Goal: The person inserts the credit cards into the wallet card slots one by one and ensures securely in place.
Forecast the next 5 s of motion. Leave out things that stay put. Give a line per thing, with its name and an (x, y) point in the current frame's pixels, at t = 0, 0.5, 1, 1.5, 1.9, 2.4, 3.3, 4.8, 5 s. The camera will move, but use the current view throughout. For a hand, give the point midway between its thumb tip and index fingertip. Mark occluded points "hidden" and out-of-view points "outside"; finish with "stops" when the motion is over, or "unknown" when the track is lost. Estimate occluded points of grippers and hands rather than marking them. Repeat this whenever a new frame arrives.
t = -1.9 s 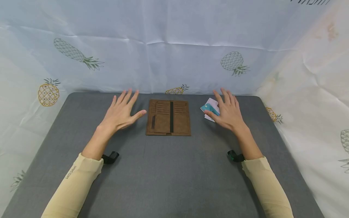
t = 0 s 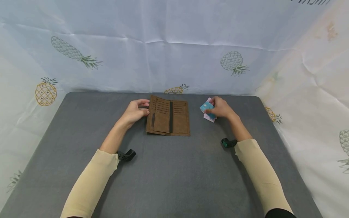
blue credit card: (208, 108) (207, 106) (195, 103) (184, 104) (180, 106) (180, 108) (180, 113) stops
right hand: (209, 107) (208, 99) (197, 95) (187, 97) (183, 100) (183, 103) (183, 111) stops

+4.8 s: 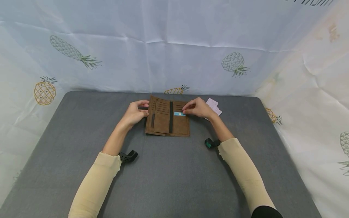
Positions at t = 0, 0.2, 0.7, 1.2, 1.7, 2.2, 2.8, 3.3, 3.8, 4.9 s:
pink floral card: (215, 111) (215, 111) (215, 111) (212, 112) (213, 111) (213, 110) (197, 102) (180, 100) (169, 103) (163, 105)
right hand: (183, 112) (185, 111) (203, 107) (214, 111) (215, 114) (215, 106) (201, 97) (184, 95) (172, 97) (165, 99)

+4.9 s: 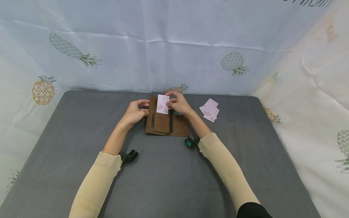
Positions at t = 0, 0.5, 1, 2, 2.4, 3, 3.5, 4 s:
pink floral card: (163, 104) (163, 105) (163, 104) (164, 105) (163, 107) (162, 110) stops
right hand: (165, 99) (165, 99) (166, 100) (166, 101) (166, 103) (165, 108) (165, 109) (164, 110)

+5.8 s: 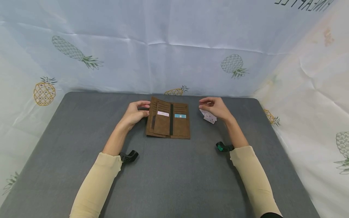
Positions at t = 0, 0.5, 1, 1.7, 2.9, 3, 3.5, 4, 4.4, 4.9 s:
pink floral card: (211, 114) (211, 114) (211, 112) (211, 111) (187, 104) (185, 104) (180, 105) (181, 108) (180, 110) (180, 111)
right hand: (201, 105) (215, 110) (216, 114) (216, 109) (191, 99) (188, 99) (183, 101) (184, 105) (183, 108) (182, 111)

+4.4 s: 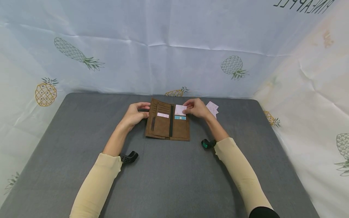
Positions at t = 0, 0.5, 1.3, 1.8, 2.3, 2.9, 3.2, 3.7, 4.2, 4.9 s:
right hand: (183, 109) (182, 112) (182, 113) (182, 113) (182, 114) (182, 113) (188, 109) (209, 106) (213, 110) (214, 110)

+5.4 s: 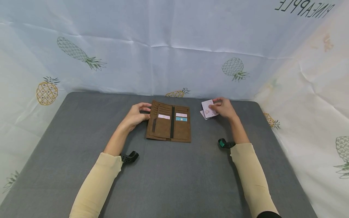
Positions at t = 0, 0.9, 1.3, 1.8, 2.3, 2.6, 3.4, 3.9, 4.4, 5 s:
pink floral card: (209, 108) (185, 102) (174, 102) (167, 105) (165, 106) (164, 106) (164, 111) stops
right hand: (211, 104) (186, 96) (176, 97) (169, 100) (166, 100) (166, 101) (167, 109) (167, 112) (168, 113) (173, 106)

